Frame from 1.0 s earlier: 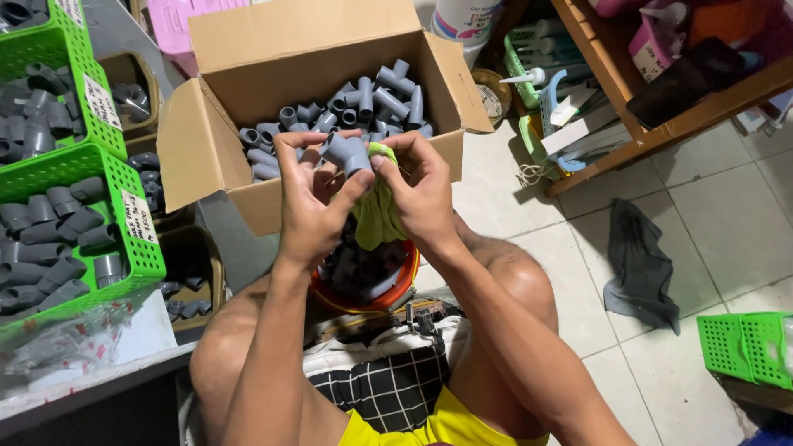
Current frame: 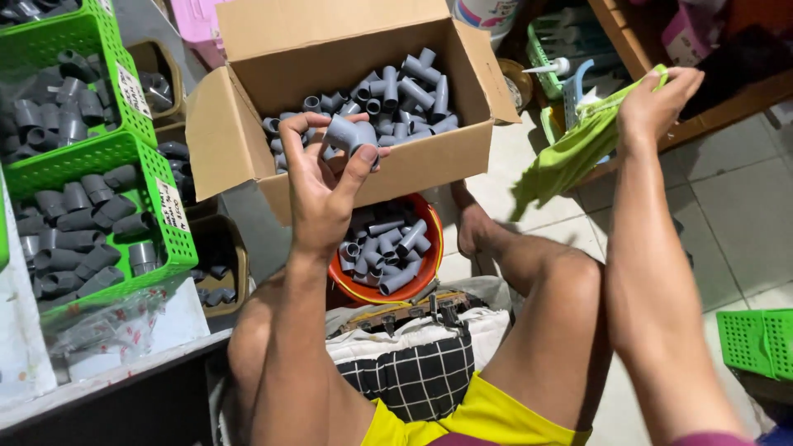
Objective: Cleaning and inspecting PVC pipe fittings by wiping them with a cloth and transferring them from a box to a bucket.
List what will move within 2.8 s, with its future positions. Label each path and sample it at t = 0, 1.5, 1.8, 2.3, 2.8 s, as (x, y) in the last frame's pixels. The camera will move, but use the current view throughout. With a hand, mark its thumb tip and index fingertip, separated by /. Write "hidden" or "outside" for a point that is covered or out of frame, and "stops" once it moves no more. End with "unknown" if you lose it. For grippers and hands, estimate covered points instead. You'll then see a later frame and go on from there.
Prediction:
gray PVC tee fitting: (352, 136) (378, 146) (389, 157) (379, 153) (369, 149)
lime green cloth: (580, 146) (411, 188) (415, 188) (411, 195) (393, 200)
left hand: (369, 149)/(329, 131) (402, 174)/(371, 120) (405, 189)/(385, 126) (391, 180)/(379, 118) (377, 179)/(361, 115)
right hand: (663, 75)/(664, 79) (402, 158)/(400, 151) (409, 145)/(403, 138) (397, 167)/(391, 156) (383, 178)/(385, 172)

